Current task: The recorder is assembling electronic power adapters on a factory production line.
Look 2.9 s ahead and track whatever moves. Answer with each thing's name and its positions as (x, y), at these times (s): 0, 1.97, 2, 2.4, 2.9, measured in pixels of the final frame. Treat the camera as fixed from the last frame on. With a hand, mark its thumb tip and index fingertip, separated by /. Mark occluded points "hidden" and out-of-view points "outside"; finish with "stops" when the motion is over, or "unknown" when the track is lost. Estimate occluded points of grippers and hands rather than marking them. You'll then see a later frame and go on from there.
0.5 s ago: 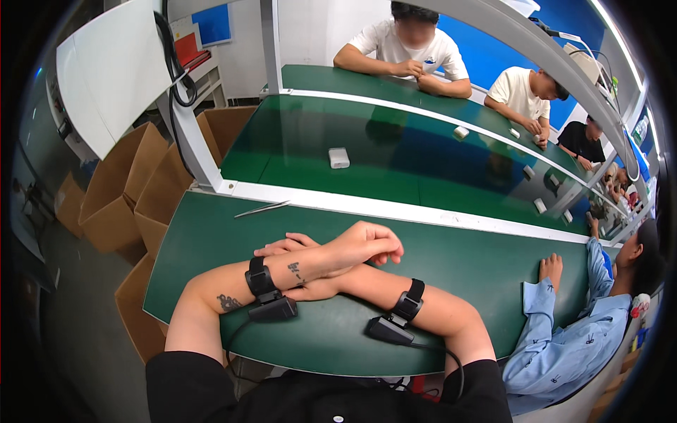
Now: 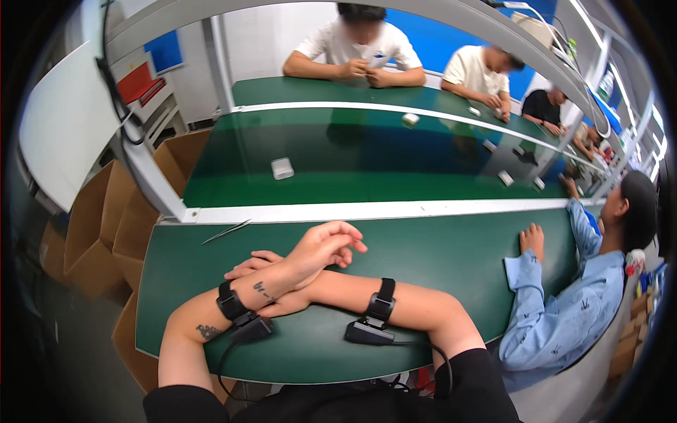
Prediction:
left hand: (351, 238)/(355, 247) (345, 256)/(345, 264) (345, 255)/(345, 264) (351, 254)/(348, 264) (353, 252)/(350, 264)

